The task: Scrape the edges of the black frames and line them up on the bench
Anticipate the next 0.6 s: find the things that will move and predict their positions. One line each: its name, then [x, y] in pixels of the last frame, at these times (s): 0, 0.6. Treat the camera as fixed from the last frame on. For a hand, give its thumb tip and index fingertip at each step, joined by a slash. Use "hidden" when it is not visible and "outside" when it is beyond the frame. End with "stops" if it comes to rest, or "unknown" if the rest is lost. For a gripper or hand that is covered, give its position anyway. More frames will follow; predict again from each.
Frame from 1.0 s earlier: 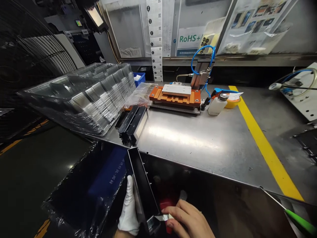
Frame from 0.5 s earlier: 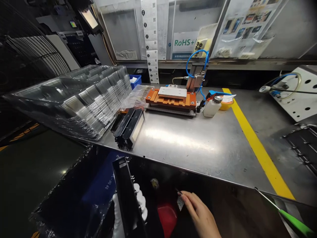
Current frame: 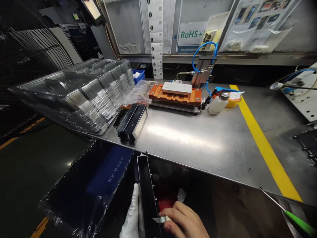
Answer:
black plastic frame with window: [148, 198] [154, 202]
metal scraping knife: [178, 199] [167, 205]
left hand: [138, 188]/[147, 188] [147, 193]/[156, 202]

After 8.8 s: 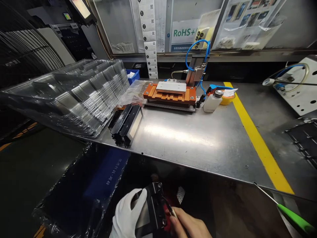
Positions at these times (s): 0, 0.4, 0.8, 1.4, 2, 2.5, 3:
black plastic frame with window: [150, 213] [150, 213] [148, 209] [132, 205] [130, 207] stops
metal scraping knife: hidden hidden [177, 217] [167, 214] [172, 212] [178, 204] [175, 206]
left hand: [142, 215]/[145, 189] [143, 217]/[144, 192] [142, 217]/[143, 188] [128, 208]/[150, 187] [126, 214]/[149, 189] [125, 216]/[151, 193] [126, 223]/[154, 202]

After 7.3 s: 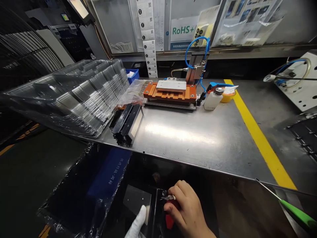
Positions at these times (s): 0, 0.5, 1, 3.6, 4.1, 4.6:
metal scraping knife: [171, 197] [178, 198] [170, 207] [180, 197] [185, 193] [186, 190]
right hand: [166, 210]/[171, 203] [168, 203]/[167, 201] [160, 231]/[165, 215] [165, 199]/[160, 191] [157, 196]/[164, 193] [157, 201]/[167, 196]

